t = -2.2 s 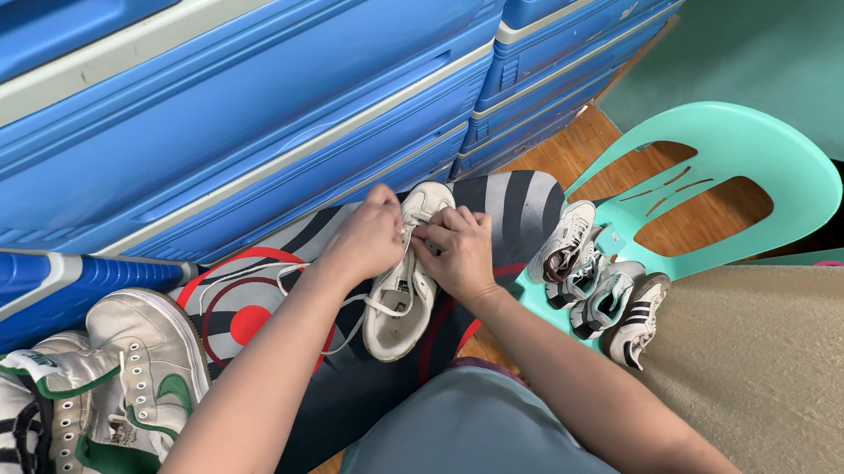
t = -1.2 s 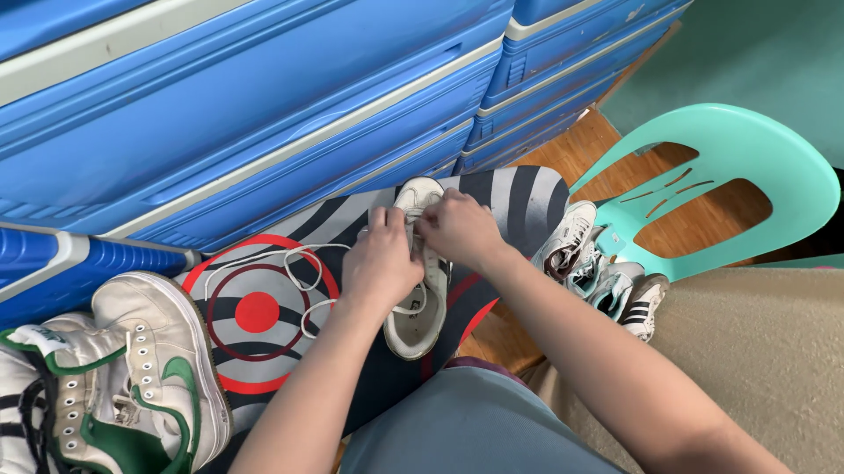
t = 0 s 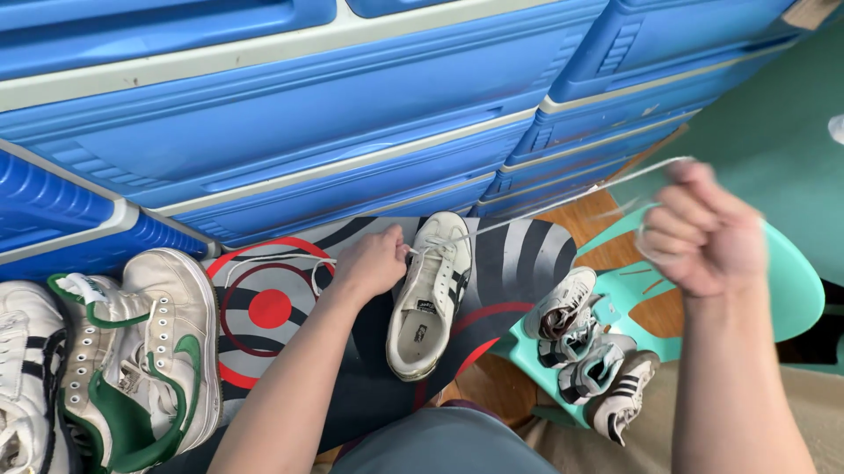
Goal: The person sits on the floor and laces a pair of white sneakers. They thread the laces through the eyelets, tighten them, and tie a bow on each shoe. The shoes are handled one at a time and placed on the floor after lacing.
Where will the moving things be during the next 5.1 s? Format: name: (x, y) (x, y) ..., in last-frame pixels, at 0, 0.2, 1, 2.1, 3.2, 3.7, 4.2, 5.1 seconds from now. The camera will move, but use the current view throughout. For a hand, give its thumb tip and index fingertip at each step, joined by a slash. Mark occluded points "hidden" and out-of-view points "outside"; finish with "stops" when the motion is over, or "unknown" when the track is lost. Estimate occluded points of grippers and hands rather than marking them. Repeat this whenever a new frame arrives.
white sneaker with black stripes: (430, 295) (409, 288) (427, 275) (382, 261) (392, 267) (403, 270) (405, 283) (412, 276)
white shoelace: (462, 237) (466, 228) (466, 242) (430, 263) (439, 267) (450, 264) (447, 250) (420, 236)
left hand: (403, 247)/(398, 241) (385, 227)/(379, 226) (435, 284)/(432, 255) (393, 267)/(396, 260) (419, 283)/(391, 245) (417, 258)/(418, 238) (407, 248)/(415, 244) (399, 247)/(405, 246)
right hand: (704, 172)/(703, 180) (712, 182)/(700, 194) (524, 216)/(523, 209) (462, 275)/(442, 269) (459, 306)/(446, 290) (469, 263)/(474, 260) (417, 271)/(432, 260) (428, 244)/(436, 245)

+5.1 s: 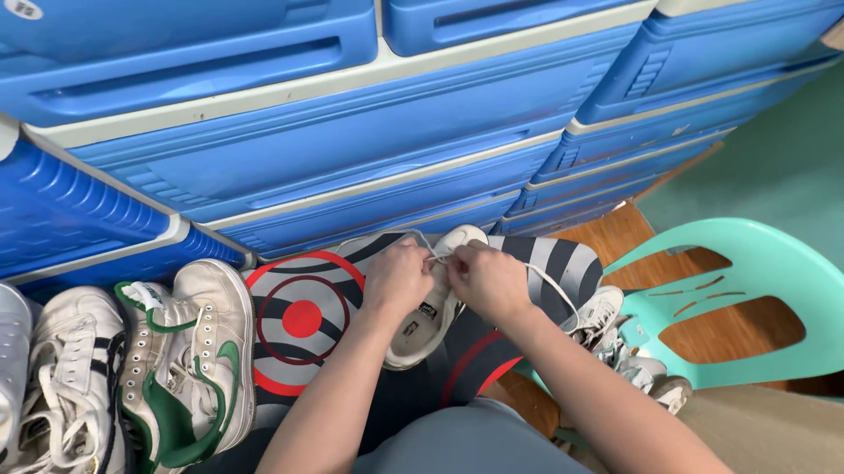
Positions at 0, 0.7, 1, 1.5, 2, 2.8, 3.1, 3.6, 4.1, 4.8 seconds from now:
white sneaker with black stripes: (433, 295) (419, 280) (416, 289) (417, 281) (414, 280) (399, 288) (402, 291) (409, 286) (416, 266) (412, 262)
white shoelace: (442, 258) (455, 270) (427, 250) (478, 278) (467, 279) (455, 283) (458, 284) (492, 268) (468, 268) (437, 288)
left hand: (422, 267)/(427, 267) (408, 253)/(412, 249) (404, 258)/(407, 257) (401, 263)/(412, 258) (408, 254)/(422, 268) (408, 269)/(419, 266) (415, 277)/(428, 267) (426, 276)/(425, 282) (401, 259)/(414, 242) (404, 264)/(411, 237)
right hand: (449, 266)/(456, 267) (474, 270)/(491, 245) (428, 264)/(435, 262) (535, 228)/(521, 207) (473, 245)/(454, 231) (423, 249)/(424, 236) (425, 252)/(424, 242) (435, 269)/(429, 276) (434, 309)/(429, 307) (409, 251)/(418, 252)

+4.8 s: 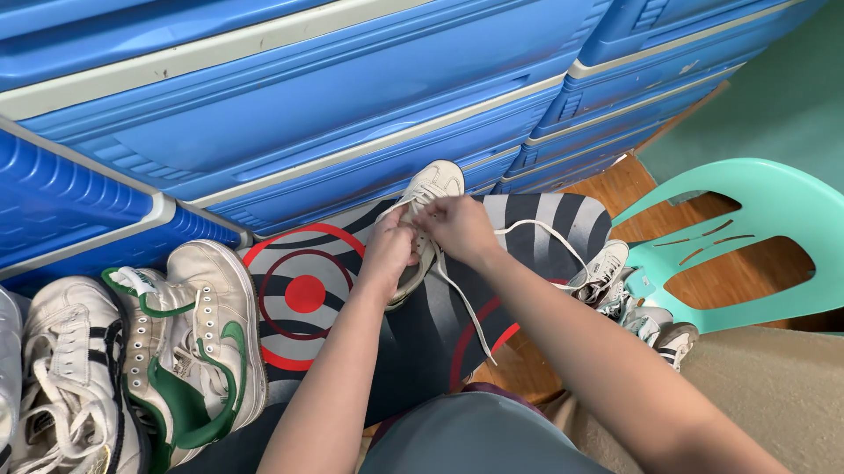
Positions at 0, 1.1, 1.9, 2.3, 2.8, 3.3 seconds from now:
white shoelace: (448, 257) (454, 245) (481, 184) (466, 234) (465, 244) (457, 259)
left hand: (410, 233)/(416, 204) (428, 219)/(424, 220) (390, 249)/(387, 252) (519, 259)/(519, 266) (458, 260)/(456, 227) (445, 253)/(436, 203)
right hand: (415, 217)/(424, 219) (474, 247)/(478, 236) (841, 107)/(833, 112) (548, 167)/(523, 166) (483, 237)/(471, 215) (459, 239)/(455, 237)

